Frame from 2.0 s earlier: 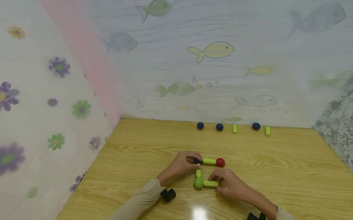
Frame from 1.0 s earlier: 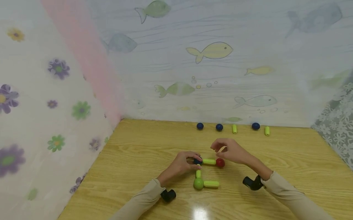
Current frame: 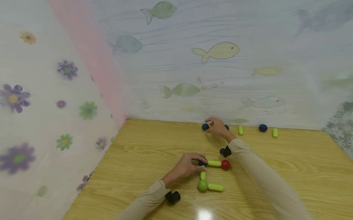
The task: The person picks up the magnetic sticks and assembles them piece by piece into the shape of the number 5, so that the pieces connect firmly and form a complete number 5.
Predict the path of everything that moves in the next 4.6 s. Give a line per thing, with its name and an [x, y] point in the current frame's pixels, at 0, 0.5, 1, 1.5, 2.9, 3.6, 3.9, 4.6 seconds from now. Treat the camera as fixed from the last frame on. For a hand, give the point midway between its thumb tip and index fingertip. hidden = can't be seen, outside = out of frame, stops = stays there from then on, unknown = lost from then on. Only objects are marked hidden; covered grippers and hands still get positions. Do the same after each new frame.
dark blue magnetic ball: [205, 127] [206, 129] [211, 133] [220, 142] [230, 181] stops
right hand: [204, 127] [202, 129] [208, 132] [217, 142] [226, 179] [217, 185] stops

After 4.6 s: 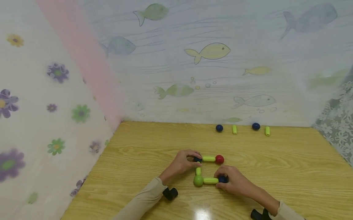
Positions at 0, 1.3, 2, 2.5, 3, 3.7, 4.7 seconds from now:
yellow-green magnetic stick: [234, 130] [234, 130] [234, 130] [234, 130] [235, 132] [244, 144] [242, 176]
right hand: [212, 182] [222, 171] [235, 137] [234, 127] [234, 131] [241, 142] [239, 172]

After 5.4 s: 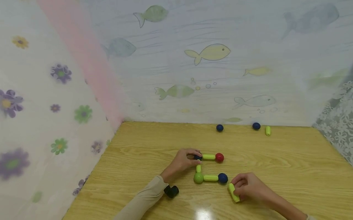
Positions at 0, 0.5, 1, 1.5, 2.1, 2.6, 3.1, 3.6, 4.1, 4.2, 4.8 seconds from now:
dark blue magnetic ball: [222, 178] [222, 178] [222, 178] [222, 177] [221, 174] [221, 170] [220, 167] stops
yellow-green magnetic stick: [234, 193] [227, 195] [224, 192] [224, 191] [223, 187] [223, 183] [222, 179] stops
magnetic stick assembly with red, blue and green balls: [203, 168] [203, 168] [203, 168] [203, 167] [202, 164] [203, 160] stops
left hand: [200, 160] [200, 160] [200, 160] [201, 159] [200, 156] [200, 153] stops
right hand: [231, 189] [225, 191] [224, 189] [224, 187] [223, 183] [222, 179] [223, 171] [226, 144] [219, 128] [218, 128] [221, 132]

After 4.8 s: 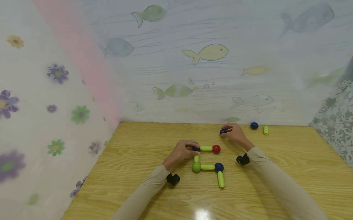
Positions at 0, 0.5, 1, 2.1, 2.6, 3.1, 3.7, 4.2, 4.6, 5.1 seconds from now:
dark blue magnetic ball: [223, 132] [230, 141] [234, 157] [231, 184] [226, 190] [225, 189] [225, 188] [226, 188] [226, 187] [223, 190]
right hand: [220, 132] [227, 140] [231, 155] [228, 183] [221, 189] [215, 186] [215, 187] [213, 187] [214, 185] [214, 188]

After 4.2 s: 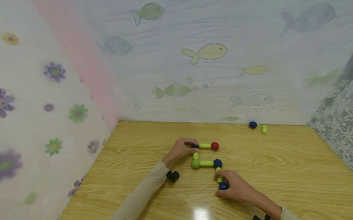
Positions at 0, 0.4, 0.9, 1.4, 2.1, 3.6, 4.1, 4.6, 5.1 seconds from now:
yellow-green magnetic stick: [264, 130] [264, 130] [264, 130] [264, 130] [264, 130] [264, 130] [264, 129] [264, 130] [262, 140]
right hand: [212, 186] [213, 184] [213, 187] [214, 186] [215, 182] [254, 140] [263, 128] [264, 131] [262, 141]

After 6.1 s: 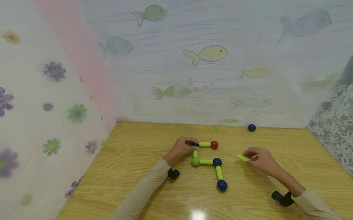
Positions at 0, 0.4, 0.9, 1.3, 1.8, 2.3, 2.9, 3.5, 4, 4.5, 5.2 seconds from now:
yellow-green magnetic stick: [244, 159] [233, 164] [222, 170] [216, 175] [210, 182] [210, 184] stops
right hand: [242, 159] [231, 164] [220, 171] [213, 176] [208, 183] [208, 185] [208, 186] [208, 186] [208, 186] [210, 181] [233, 150]

